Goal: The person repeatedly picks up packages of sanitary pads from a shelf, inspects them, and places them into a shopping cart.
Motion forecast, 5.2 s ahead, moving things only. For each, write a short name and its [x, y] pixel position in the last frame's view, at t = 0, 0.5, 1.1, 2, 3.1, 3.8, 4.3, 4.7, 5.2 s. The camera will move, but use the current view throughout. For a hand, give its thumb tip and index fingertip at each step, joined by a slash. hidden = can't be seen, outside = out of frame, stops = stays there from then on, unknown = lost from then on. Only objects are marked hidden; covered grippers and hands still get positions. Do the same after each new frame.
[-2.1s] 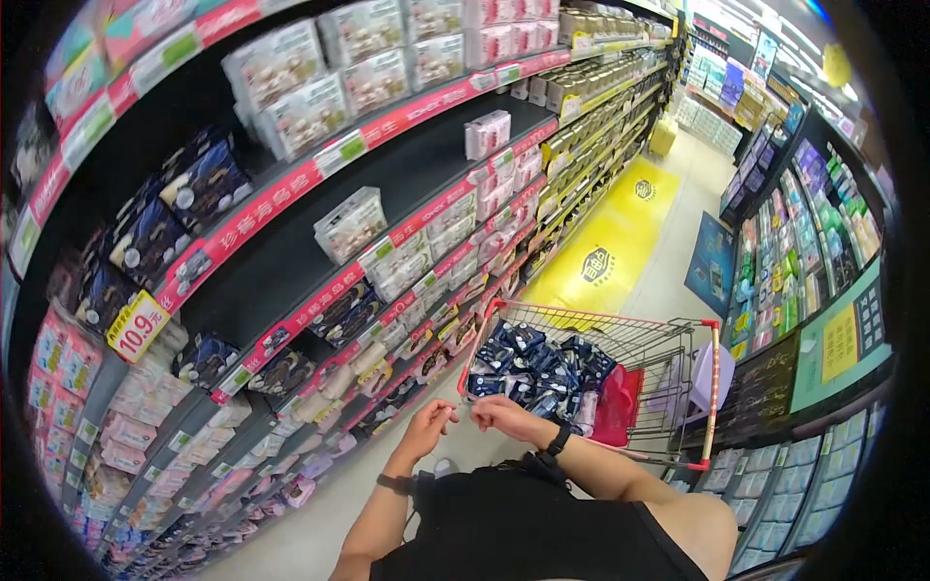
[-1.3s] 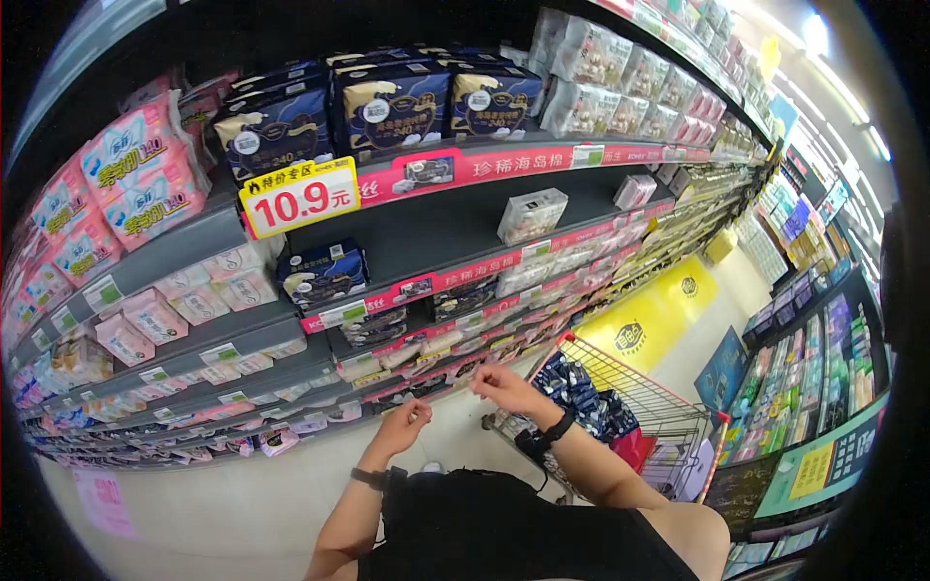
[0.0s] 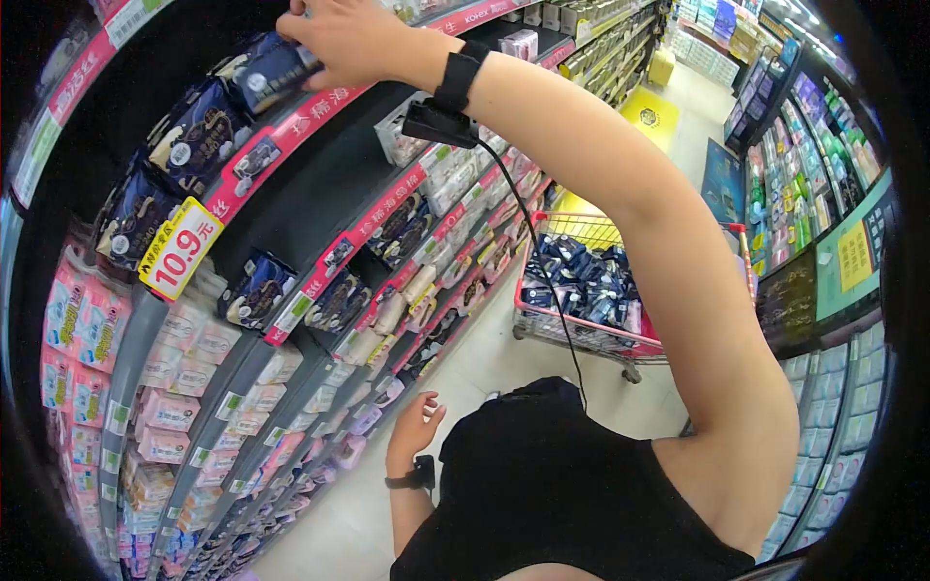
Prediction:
dark blue sanitary pad package: [276, 70] [467, 256] [526, 349] [536, 328] [660, 300] [673, 295] [629, 299] [579, 294] [560, 300]
left hand: [447, 411]/[437, 397] [459, 400]/[450, 387] [526, 342]/[516, 322] [527, 344]/[513, 308] [660, 319]/[657, 282] [676, 297]/[661, 269] [633, 311]/[603, 274] [568, 305]/[550, 272] [528, 299]/[535, 293]
right hand: [315, 66]/[286, 23] [489, 252]/[491, 235] [528, 339]/[535, 325] [551, 344]/[555, 295] [685, 320]/[680, 291] [705, 312]/[701, 274] [655, 305]/[650, 271] [613, 291]/[605, 258] [593, 291]/[581, 275]

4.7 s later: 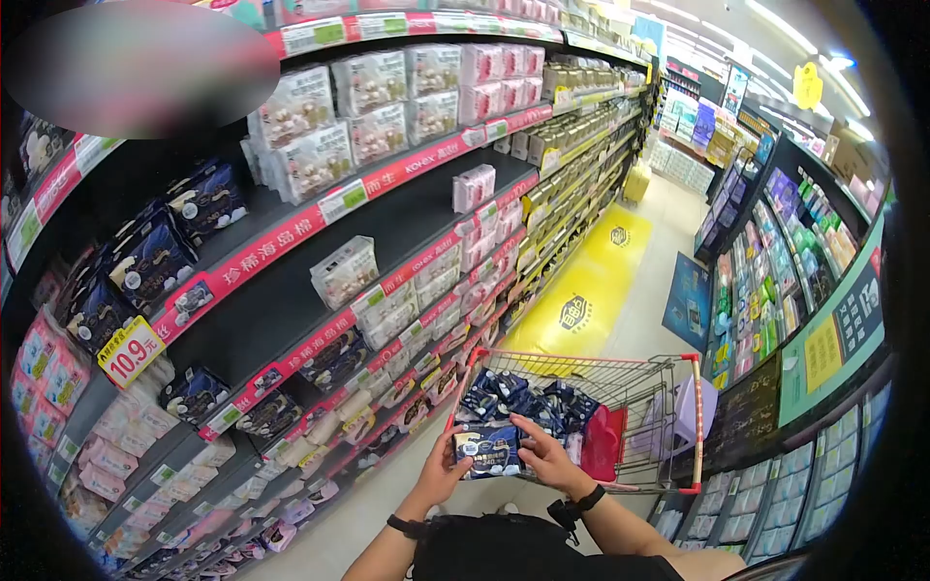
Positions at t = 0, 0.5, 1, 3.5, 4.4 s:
dark blue sanitary pad package: [212, 202] [212, 202] [212, 202] [210, 201] [405, 416]
left hand: [473, 460]/[460, 427] [440, 447]/[450, 441] [466, 430]/[468, 407] unknown
right hand: [519, 452]/[514, 421] [502, 448]/[493, 431] [511, 455]/[506, 449] [214, 213]/[188, 162] [419, 417]/[408, 394]

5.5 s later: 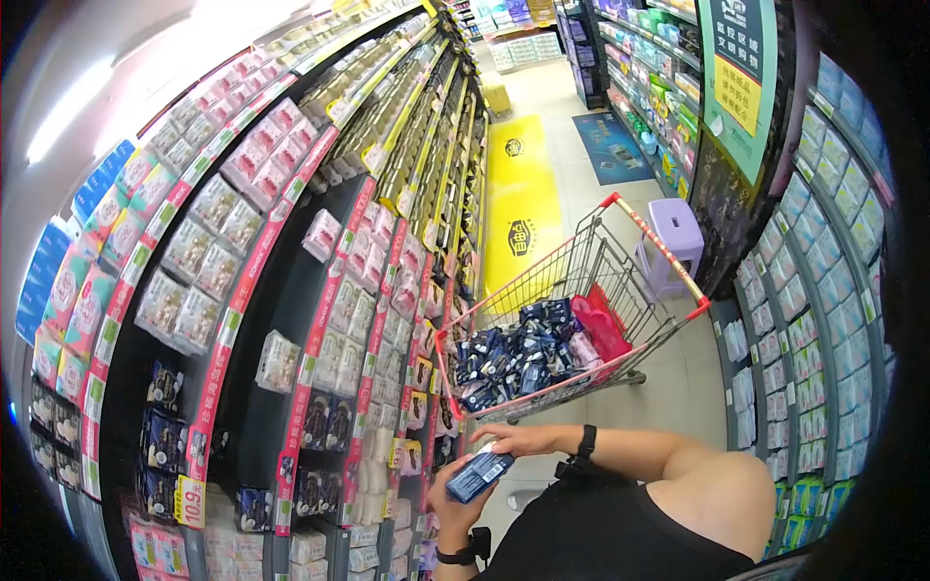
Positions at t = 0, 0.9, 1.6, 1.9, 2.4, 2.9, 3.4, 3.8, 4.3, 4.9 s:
dark blue sanitary pad package: [478, 474] [646, 375] [544, 360] [497, 351] [454, 344] [454, 353] [487, 342] [535, 335] [581, 310] [550, 291]
left hand: [496, 481]/[463, 461] [639, 405]/[615, 340] [531, 385]/[519, 355] [482, 375]/[474, 348] [469, 369]/[456, 342] [460, 365]/[450, 341] [484, 355]/[456, 335] [502, 338]/[513, 340] [544, 318]/[570, 344] [557, 332]/[574, 335]
right hand: [486, 447]/[471, 447] [664, 364]/[649, 358] [571, 365]/[559, 344] [520, 366]/[519, 329] [491, 371]/[474, 325] [486, 366]/[473, 337] [503, 356]/[508, 330] [545, 328]/[550, 319] [594, 300]/[591, 304] [584, 358]/[582, 356]

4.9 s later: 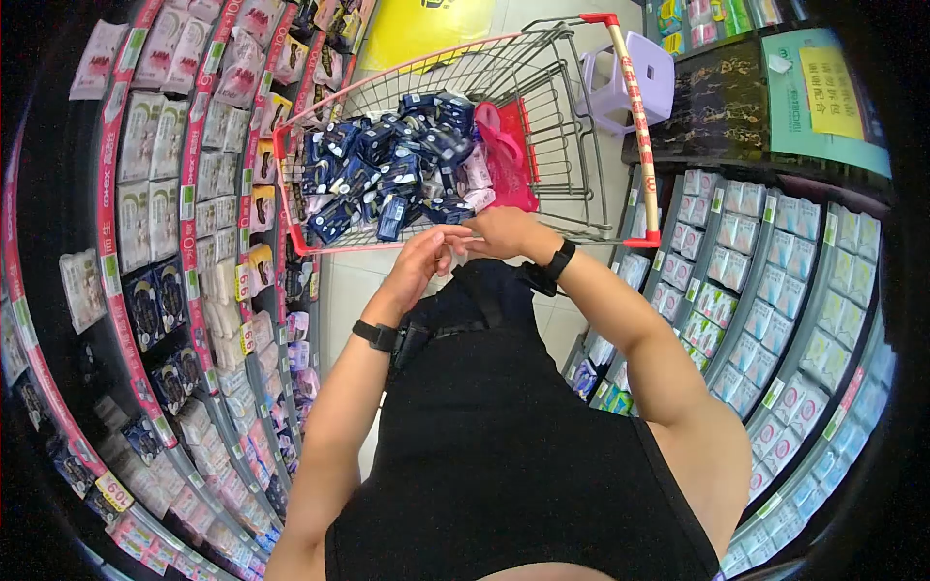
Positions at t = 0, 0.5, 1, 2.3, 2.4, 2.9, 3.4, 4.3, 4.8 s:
dark blue sanitary pad package: hidden [71, 466] [71, 466] [237, 458] [241, 433] [244, 410] [257, 421] [240, 443] [237, 458]
left hand: [439, 233]/[466, 234] [265, 362]/[276, 350] [267, 454]/[271, 453] [278, 406]/[222, 389] [276, 393]/[226, 375] [247, 361]/[247, 330] [291, 388]/[237, 354] [273, 401]/[241, 388] [276, 420]/[243, 397]
right hand: [472, 246]/[470, 233] [272, 340]/[285, 336] unknown

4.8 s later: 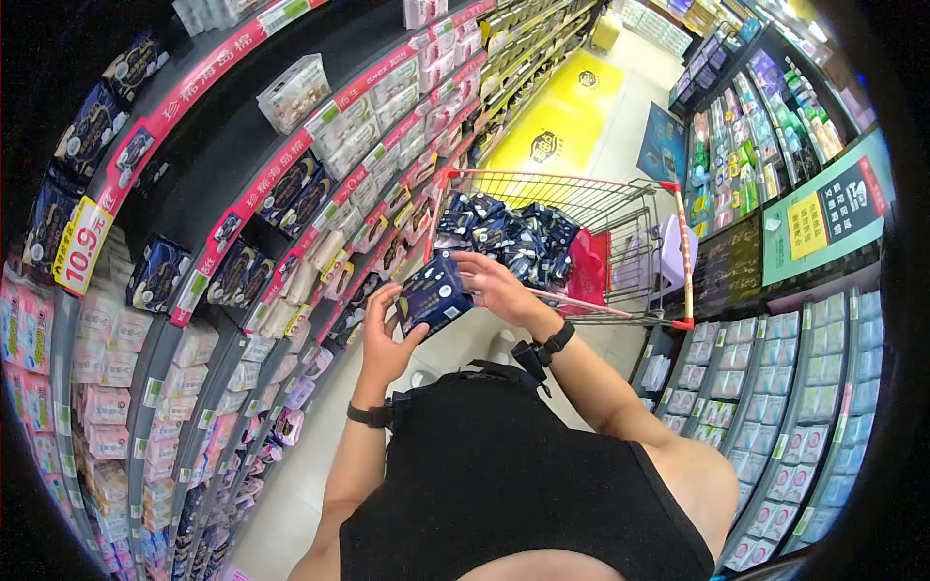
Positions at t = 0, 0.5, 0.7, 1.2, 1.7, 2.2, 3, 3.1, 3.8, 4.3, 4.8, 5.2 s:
dark blue sanitary pad package: [432, 296] [352, 334] [299, 342] [255, 377] [289, 349] [486, 227] [673, 190] [665, 199] hidden hidden hidden hidden
left hand: [429, 327]/[401, 290] [383, 347]/[342, 304] [362, 349]/[335, 320] [351, 382]/[312, 339] [373, 367]/[339, 327] [450, 329]/[415, 300] [583, 238]/[566, 218] [590, 245]/[576, 218] [568, 267]/[568, 259] [471, 311]/[471, 305] [316, 388]/[324, 380] [290, 415]/[297, 411]
right hand: [470, 282]/[455, 258] [416, 329]/[403, 291] [389, 325]/[375, 288] [356, 343]/[339, 310] [372, 341]/[356, 314] [445, 305]/[426, 278] [604, 226]/[586, 224] [615, 224]/[590, 233] [590, 231]/[578, 237] [482, 178]/[482, 184] [135, 139]/[119, 113] [90, 148]/[55, 125]

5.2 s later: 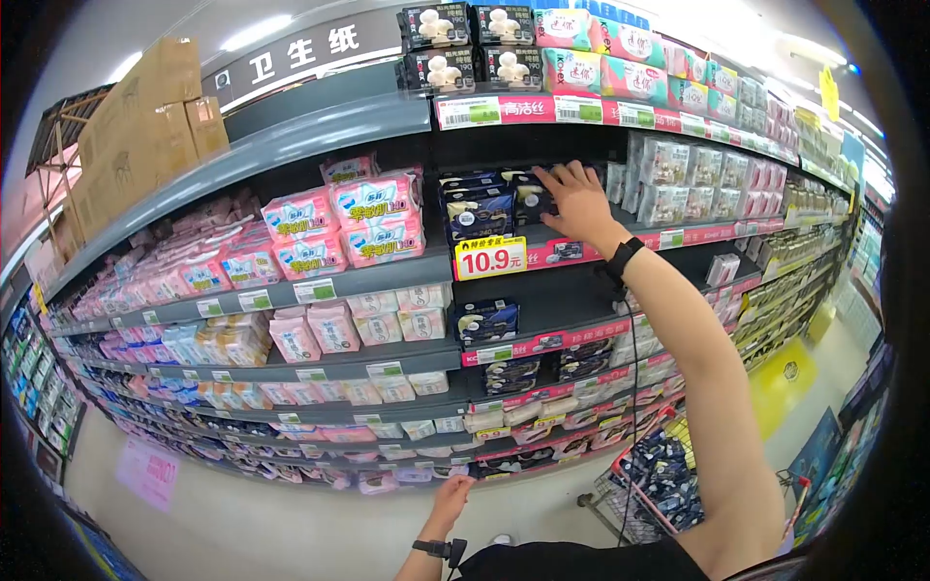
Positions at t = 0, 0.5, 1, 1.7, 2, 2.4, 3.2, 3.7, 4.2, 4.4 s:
dark blue sanitary pad package: [539, 200] [698, 310] outside [715, 540] [723, 546] [747, 544] [745, 516] [737, 519] [751, 517] [741, 520]
left hand: [471, 480]/[475, 482] [544, 477]/[543, 480] [598, 568]/[622, 549] [720, 551]/[732, 530] [743, 531]/[741, 527] [756, 544]/[771, 517] [750, 517]/[766, 493] [743, 511]/[745, 493] [757, 504]/[760, 497] [751, 510]/[755, 500]
right hand: [551, 216]/[542, 172] [701, 339]/[727, 317] outside [740, 550]/[726, 545] [733, 559]/[741, 546] [755, 559]/[758, 550] [751, 526]/[753, 515] [740, 535]/[760, 514] [752, 528]/[765, 513] [744, 531]/[761, 514]

